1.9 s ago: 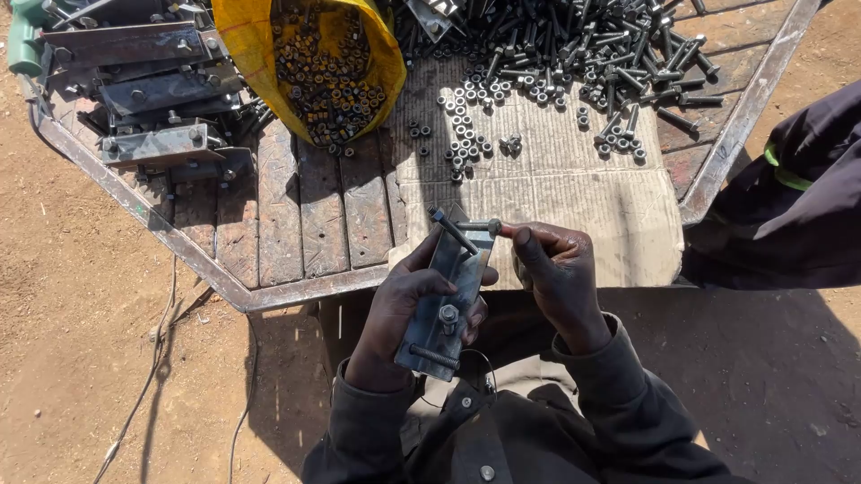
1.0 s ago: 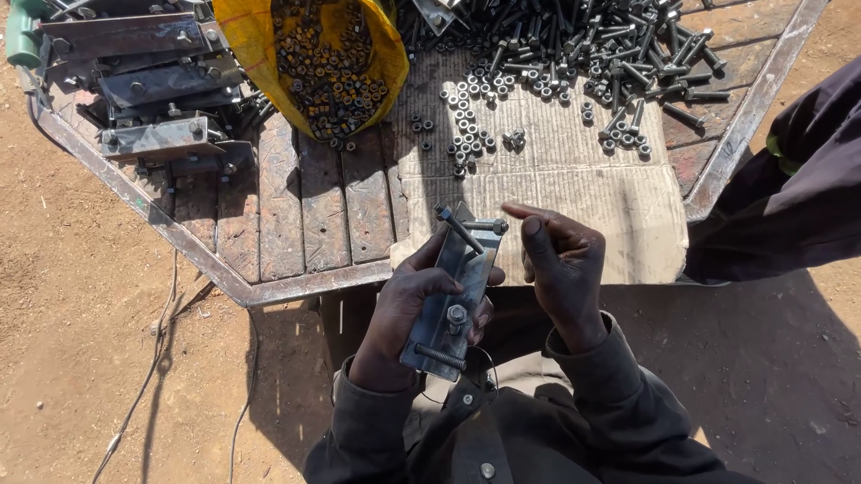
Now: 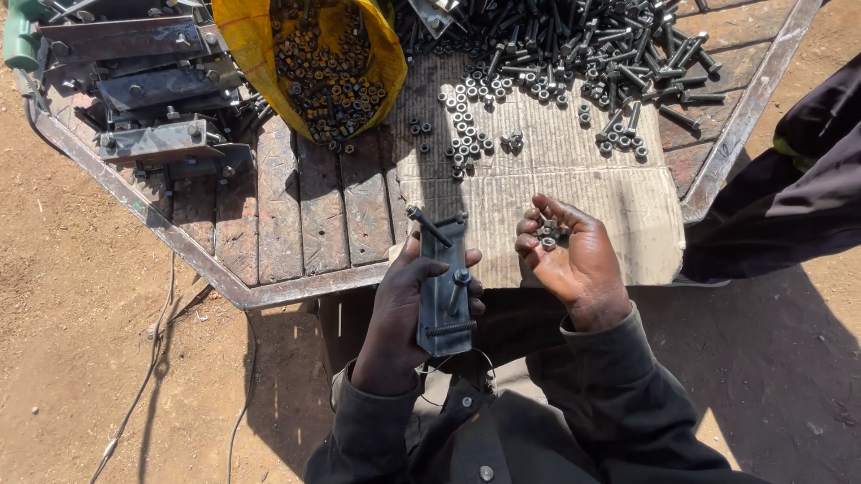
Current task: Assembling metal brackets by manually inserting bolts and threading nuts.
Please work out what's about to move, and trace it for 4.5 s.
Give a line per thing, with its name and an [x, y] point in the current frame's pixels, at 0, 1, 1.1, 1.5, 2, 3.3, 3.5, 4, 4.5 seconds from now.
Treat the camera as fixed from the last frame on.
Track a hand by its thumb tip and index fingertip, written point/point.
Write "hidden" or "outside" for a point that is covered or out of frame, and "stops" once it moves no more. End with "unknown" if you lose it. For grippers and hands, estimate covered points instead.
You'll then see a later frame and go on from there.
grey steel angle bracket with bolts: [444, 285] [416, 271] [417, 270] [425, 268] [418, 270] [415, 266] [414, 265] [413, 264] [183, 171]
handful of steel nuts: [549, 234] [514, 299] [515, 300] hidden hidden hidden hidden hidden hidden
left hand: [448, 272]/[443, 228] [405, 251]/[389, 226] [407, 250]/[386, 220] [419, 258]/[386, 216] [404, 258]/[393, 237] [407, 261]/[378, 213] [407, 259]/[374, 210] [407, 261]/[369, 209] [206, 144]/[173, 146]
right hand: [543, 201]/[531, 199] [451, 305]/[452, 284] [452, 303]/[451, 288] [472, 282]/[479, 327] [462, 297]/[449, 290] [461, 297]/[468, 248] [445, 316]/[454, 255] [461, 282]/[460, 265] [489, 271]/[481, 275]

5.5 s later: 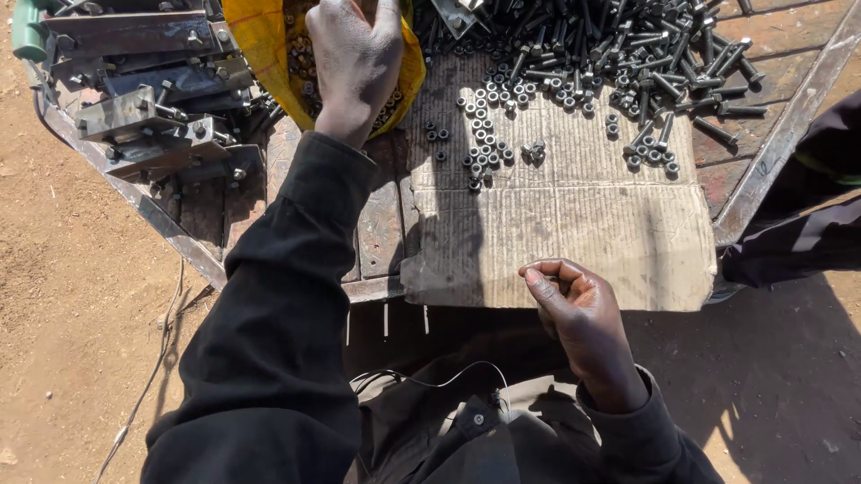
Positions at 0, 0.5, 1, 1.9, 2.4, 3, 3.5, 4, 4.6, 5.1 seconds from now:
rusty steel angle bracket with bolts: hidden hidden outside [464, 332] [478, 342] [464, 331] [457, 332] [457, 334] [461, 322] [447, 307]
handful of steel nuts: hidden [615, 280] [632, 263] hidden hidden hidden hidden hidden [561, 316] hidden
steel hex nut: hidden hidden [610, 250] [531, 295] [543, 292] [534, 292] [526, 297] [515, 293] [490, 277] [472, 273]
left hand: outside/[398, 1] outside outside [428, 266]/[483, 282] [457, 276]/[499, 282] [446, 271]/[482, 285] [439, 270]/[479, 283] [439, 272]/[480, 283] [427, 269]/[461, 278] [415, 266]/[450, 260]
right hand: [531, 277]/[526, 273] [617, 251]/[593, 246] [612, 253]/[588, 244] [517, 304]/[534, 304] [534, 292]/[540, 290] [559, 284]/[529, 295] [553, 293]/[524, 293] [553, 289]/[523, 303] [552, 277]/[534, 266] [529, 292]/[511, 278]

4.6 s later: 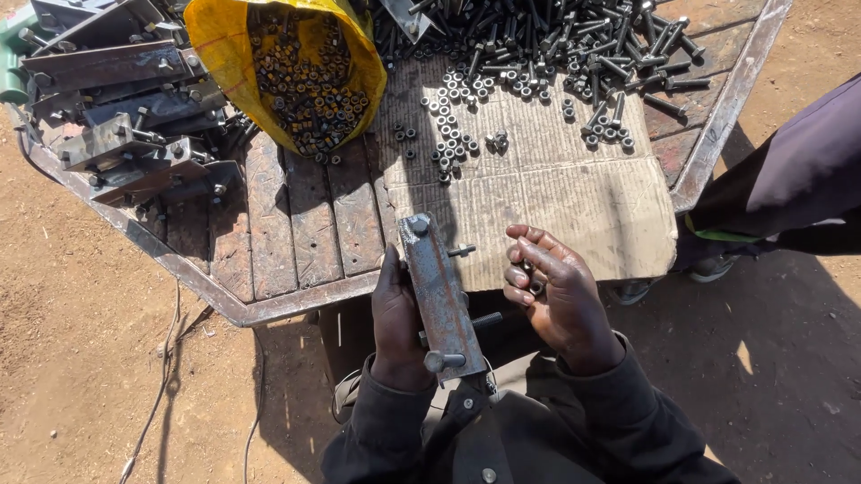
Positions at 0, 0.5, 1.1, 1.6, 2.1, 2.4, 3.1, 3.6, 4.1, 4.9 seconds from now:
rusty steel angle bracket with bolts: [440, 296] [426, 284] [395, 278] [397, 279] [397, 279] [384, 281] [385, 285] [398, 279] [411, 283] [439, 305]
handful of steel nuts: [533, 280] hidden hidden hidden hidden hidden hidden hidden [493, 329] hidden
steel hex nut: [463, 250] [444, 247] [420, 243] [426, 240] [426, 236] [411, 235] [411, 237] hidden hidden hidden
steel hex nut: hidden hidden [468, 293] [469, 302] [478, 297] [462, 296] [452, 302] hidden hidden [450, 301]
left hand: [403, 249]/[436, 253] [392, 247]/[425, 240] [344, 241]/[403, 260] [359, 246]/[398, 270] [358, 248]/[390, 272] [341, 248]/[373, 268] [345, 253]/[379, 270] [385, 255]/[380, 235] [425, 261]/[402, 244] [442, 275]/[425, 221]
right hand: [520, 244]/[504, 237] [501, 260]/[484, 251] [457, 305]/[457, 283] [459, 295]/[461, 315] [501, 272]/[472, 284] [487, 276]/[466, 288] [480, 280]/[467, 307] [435, 351]/[431, 286] [440, 350]/[439, 340] [529, 232]/[499, 234]

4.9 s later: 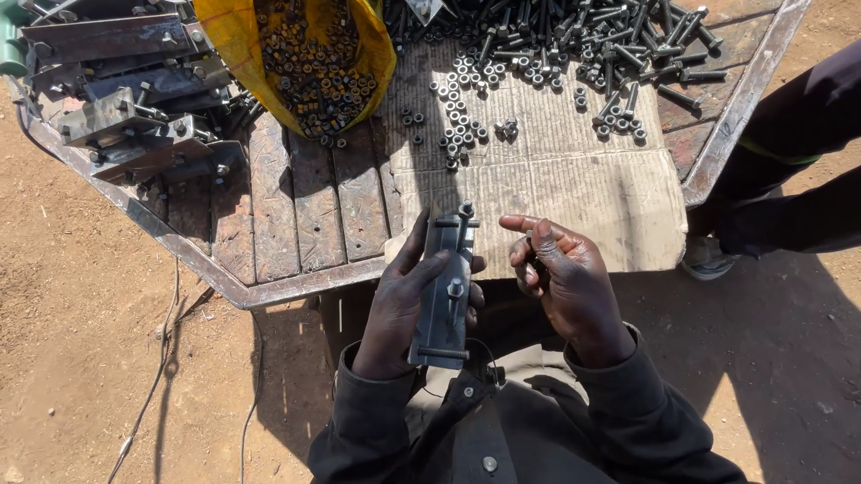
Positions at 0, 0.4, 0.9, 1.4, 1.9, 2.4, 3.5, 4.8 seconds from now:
rusty steel angle bracket with bolts: [445, 292] [462, 296] [467, 299] [465, 300] [458, 300] [456, 302] [416, 281] [422, 279]
steel hex nut: [456, 288] [449, 292] [456, 299] [450, 299] [440, 299] [437, 301] hidden hidden
steel hex nut: hidden [520, 232] [511, 233] [509, 234] [500, 234] [492, 236] [416, 210] [413, 210]
left hand: [449, 261]/[433, 207] [475, 280]/[466, 218] [480, 286]/[468, 213] [476, 289]/[477, 223] [470, 291]/[480, 236] [470, 289]/[480, 235] [424, 260]/[392, 238] [415, 251]/[400, 231]
right hand: [539, 221]/[507, 221] [512, 240]/[516, 221] [503, 246]/[523, 217] [543, 226]/[529, 221] [526, 231]/[508, 234] [541, 217]/[521, 247] [447, 332]/[436, 318] [460, 328]/[454, 266]

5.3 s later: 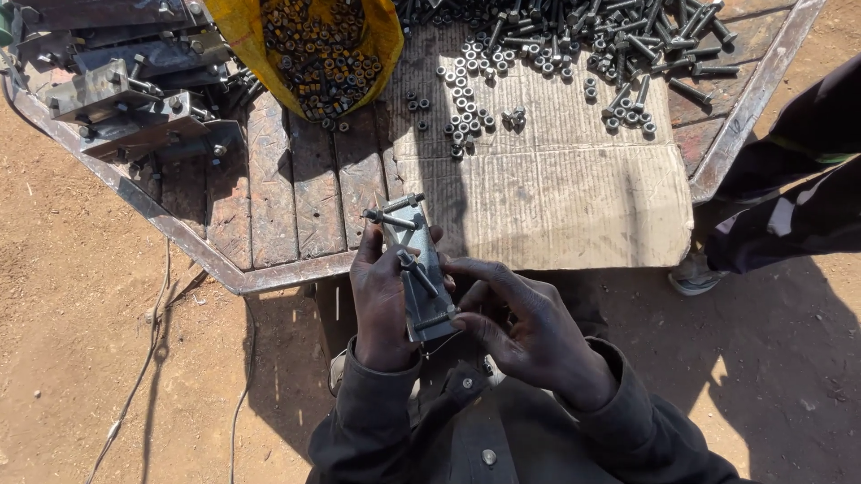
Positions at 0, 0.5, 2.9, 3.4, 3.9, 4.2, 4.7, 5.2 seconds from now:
rusty steel angle bracket with bolts: [421, 269] [424, 269] [93, 61] stops
blue-grey steel angle bracket with bolts: hidden hidden hidden hidden outside [471, 85] [468, 203] [462, 202]
right hand: [457, 316]/[449, 265] [453, 313]/[452, 264] [461, 118]/[468, 88] [454, 101]/[469, 95] [448, 130]/[457, 100] [469, 117]/[480, 124] [543, 26]/[535, 38] [523, 89]/[512, 120]

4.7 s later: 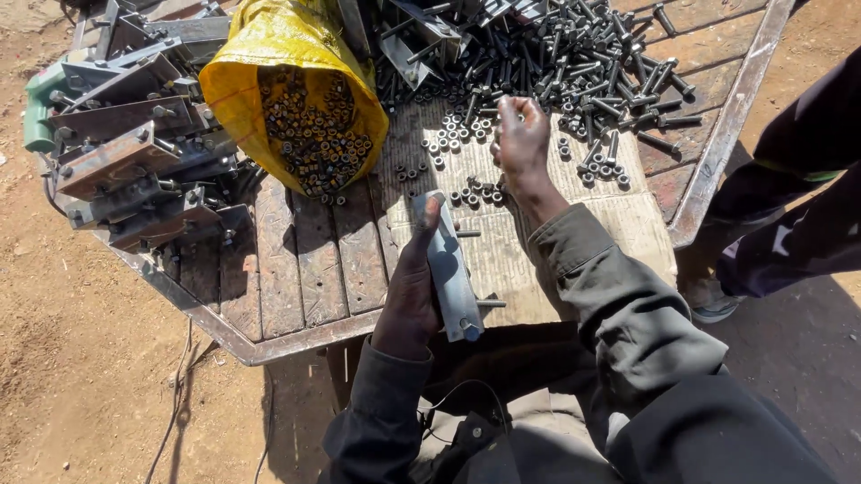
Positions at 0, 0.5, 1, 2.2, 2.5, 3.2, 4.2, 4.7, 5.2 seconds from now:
blue-grey steel angle bracket with bolts: [448, 266] [447, 261] [432, 275] [447, 244] [443, 251] [440, 249] [430, 248] [432, 247] [445, 217]
handful of steel nuts: hidden [505, 206] [517, 247] [507, 201] hidden hidden hidden hidden [517, 206]
left hand: [438, 208]/[455, 221] [420, 211]/[439, 220] [397, 233]/[437, 229] [415, 206]/[445, 209] [414, 199]/[435, 211] [412, 205]/[433, 219] [405, 207]/[425, 212] [407, 207]/[427, 213] [425, 212]/[427, 200]
right hand: [508, 95]/[502, 105] [488, 160]/[483, 186] [510, 218]/[493, 219] [474, 196]/[486, 181] [475, 186]/[477, 215] [478, 183]/[474, 217] [471, 188]/[463, 190] [471, 194]/[470, 220] [513, 178]/[501, 170]

